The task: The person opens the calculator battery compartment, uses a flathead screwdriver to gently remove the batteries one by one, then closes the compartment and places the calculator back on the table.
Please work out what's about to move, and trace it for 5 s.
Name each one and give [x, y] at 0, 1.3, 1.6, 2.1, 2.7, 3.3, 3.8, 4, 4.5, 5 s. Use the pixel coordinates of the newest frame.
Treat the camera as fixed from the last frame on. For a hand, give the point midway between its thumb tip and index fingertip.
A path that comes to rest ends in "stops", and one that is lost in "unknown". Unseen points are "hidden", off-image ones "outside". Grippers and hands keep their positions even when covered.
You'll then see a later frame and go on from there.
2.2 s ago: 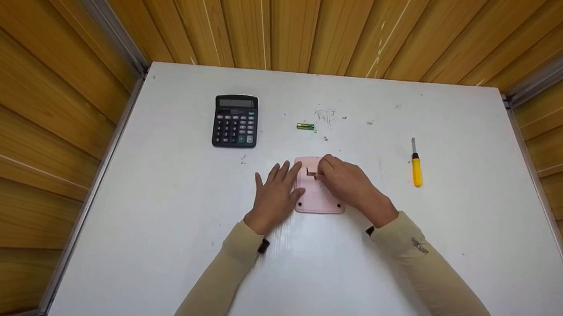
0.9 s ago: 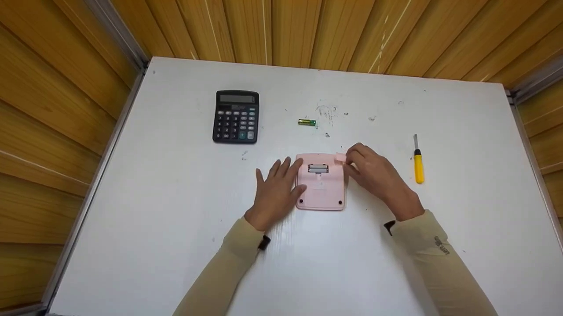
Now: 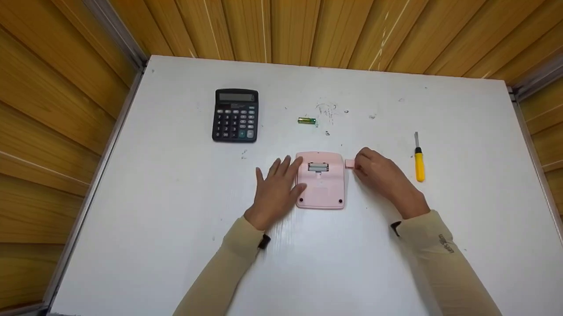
yellow-handled screwdriver: [419, 159] [419, 159] [419, 159] [419, 159] [419, 158] [418, 158] [414, 158] [414, 155] [397, 151] [381, 157]
right hand: [361, 172] [364, 168] [381, 157] [416, 154] [428, 163] [427, 166] [423, 165] [421, 162] [404, 157] [388, 164]

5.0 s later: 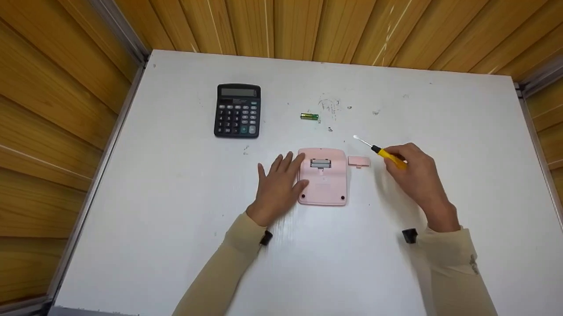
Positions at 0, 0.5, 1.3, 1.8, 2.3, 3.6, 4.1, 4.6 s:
yellow-handled screwdriver: [384, 154] [372, 163] [368, 158] [362, 157] [355, 156] [354, 153] [361, 154] [363, 155]
right hand: [391, 160] [378, 169] [378, 160] [376, 155] [368, 155] [364, 151] [375, 153] [378, 153]

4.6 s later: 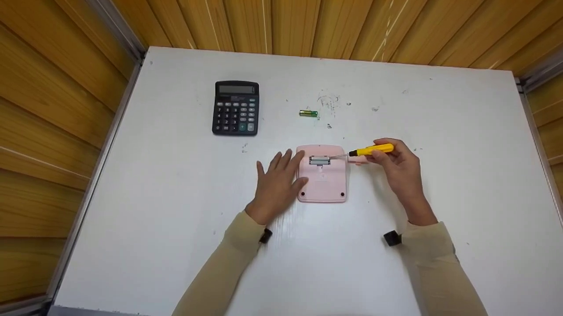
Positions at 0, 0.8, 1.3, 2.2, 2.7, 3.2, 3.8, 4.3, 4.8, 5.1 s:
right hand: [378, 150] [363, 145] [370, 146] [378, 146] [377, 147] [374, 147] [380, 149] [368, 151] [378, 148] [380, 148]

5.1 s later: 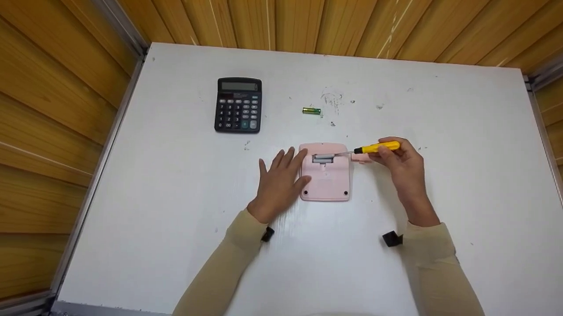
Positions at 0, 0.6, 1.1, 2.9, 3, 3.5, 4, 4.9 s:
yellow-handled screwdriver: [368, 149] [370, 148] [368, 153] [355, 157] [357, 156] [365, 155] [365, 155] [347, 152]
right hand: [384, 146] [388, 145] [384, 150] [366, 158] [369, 157] [380, 154] [379, 155] [353, 155]

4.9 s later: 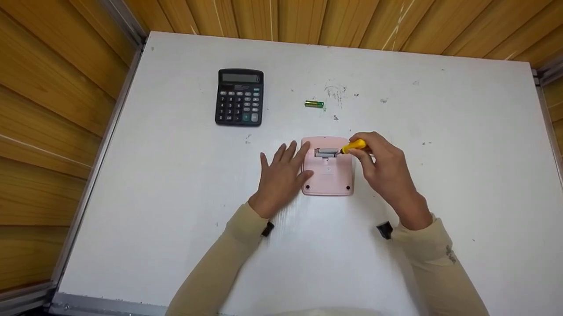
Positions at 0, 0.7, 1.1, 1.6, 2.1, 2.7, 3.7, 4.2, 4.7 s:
yellow-handled screwdriver: [351, 147] [366, 145] [368, 146] [368, 147] [368, 147] [365, 146] [374, 153] [403, 144] [422, 145]
right hand: [357, 150] [381, 143] [384, 144] [384, 145] [384, 143] [381, 144] [388, 153] [415, 149] [432, 148]

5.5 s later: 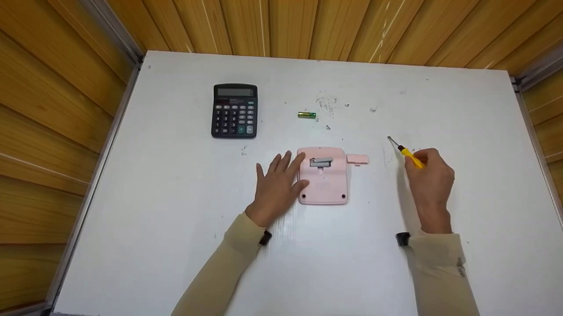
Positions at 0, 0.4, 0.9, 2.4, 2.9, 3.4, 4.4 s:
yellow-handled screwdriver: [407, 154] [400, 155] [398, 157] stops
right hand: [416, 159] [409, 163] [405, 166] [338, 163] [332, 164] [329, 164] [334, 158]

